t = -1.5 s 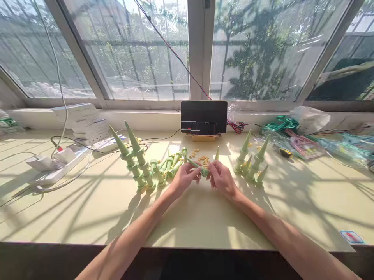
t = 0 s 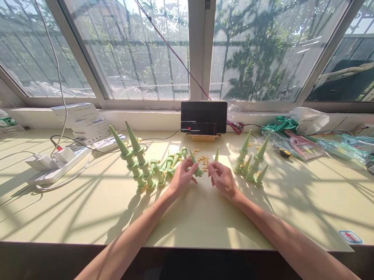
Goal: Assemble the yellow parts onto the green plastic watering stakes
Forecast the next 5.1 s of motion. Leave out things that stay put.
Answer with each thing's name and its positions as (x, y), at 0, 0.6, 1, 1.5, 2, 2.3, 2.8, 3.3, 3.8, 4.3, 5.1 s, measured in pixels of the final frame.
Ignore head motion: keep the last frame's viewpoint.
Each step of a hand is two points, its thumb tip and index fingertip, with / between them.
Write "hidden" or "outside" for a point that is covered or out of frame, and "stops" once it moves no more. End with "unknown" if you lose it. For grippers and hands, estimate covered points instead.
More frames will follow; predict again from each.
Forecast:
left hand: (201, 162)/(197, 165) (201, 163)/(195, 166) (203, 164)/(197, 168) (205, 167)/(201, 169) (205, 171)/(207, 167) stops

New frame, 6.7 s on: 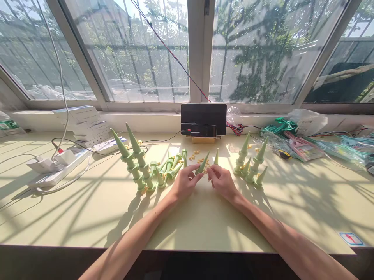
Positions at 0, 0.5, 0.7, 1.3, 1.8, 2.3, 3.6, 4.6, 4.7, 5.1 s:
right hand: (207, 168)/(210, 178) (208, 167)/(213, 179) (209, 167)/(213, 179) (207, 169)/(206, 167) (207, 169)/(205, 167) (209, 169)/(209, 177) (205, 171)/(205, 169) (208, 169)/(208, 178) (208, 169)/(210, 180) (209, 166)/(212, 180)

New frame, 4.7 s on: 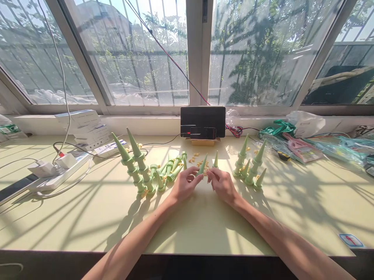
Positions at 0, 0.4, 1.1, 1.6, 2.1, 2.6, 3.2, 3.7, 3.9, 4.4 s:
left hand: (204, 175)/(203, 174) (204, 177)/(203, 172) (204, 173)/(203, 170) (201, 168)/(200, 177) (200, 168)/(200, 178) (202, 171)/(202, 170) (203, 173)/(202, 166) (202, 170)/(201, 171) (201, 169)/(200, 173) (203, 172)/(200, 175)
right hand: (208, 171)/(210, 182) (209, 169)/(212, 183) (207, 169)/(207, 174) (207, 172)/(204, 171) (207, 172)/(206, 178) (207, 171)/(209, 181) (207, 169)/(208, 179) (205, 172)/(205, 173) (205, 173)/(204, 172) (206, 175)/(205, 180)

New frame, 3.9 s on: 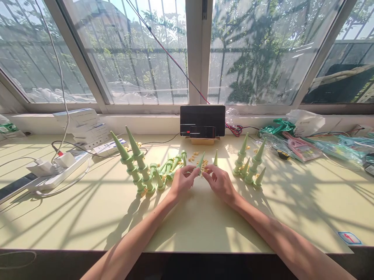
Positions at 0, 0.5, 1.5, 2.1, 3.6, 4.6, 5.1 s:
left hand: (200, 168)/(200, 172) (202, 170)/(200, 174) (204, 176)/(201, 171) (204, 175)/(205, 170) (204, 170)/(202, 171) (205, 175)/(202, 171) (205, 177)/(201, 171)
right hand: (204, 172)/(204, 171) (205, 174)/(204, 178) (207, 169)/(211, 180) (207, 171)/(212, 180) (207, 169)/(208, 177) stops

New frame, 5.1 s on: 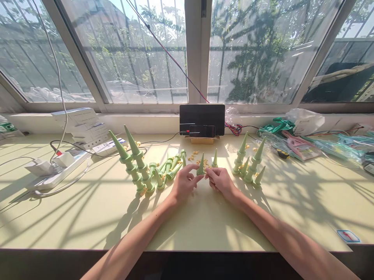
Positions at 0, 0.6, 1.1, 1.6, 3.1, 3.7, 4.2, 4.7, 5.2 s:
right hand: (205, 166)/(208, 178) (205, 169)/(206, 171) (205, 169)/(203, 170) (205, 171)/(205, 179) (206, 169)/(211, 178) stops

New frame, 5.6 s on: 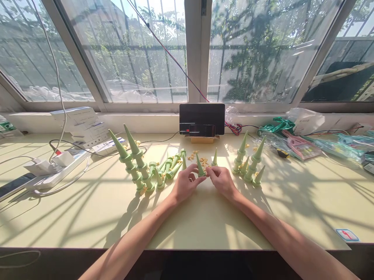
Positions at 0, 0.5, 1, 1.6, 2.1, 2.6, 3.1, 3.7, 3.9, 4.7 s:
left hand: (206, 177)/(203, 171) (205, 178)/(205, 173) (204, 179)/(206, 174) (202, 171)/(201, 176) (202, 170)/(204, 169) (203, 172)/(206, 169) stops

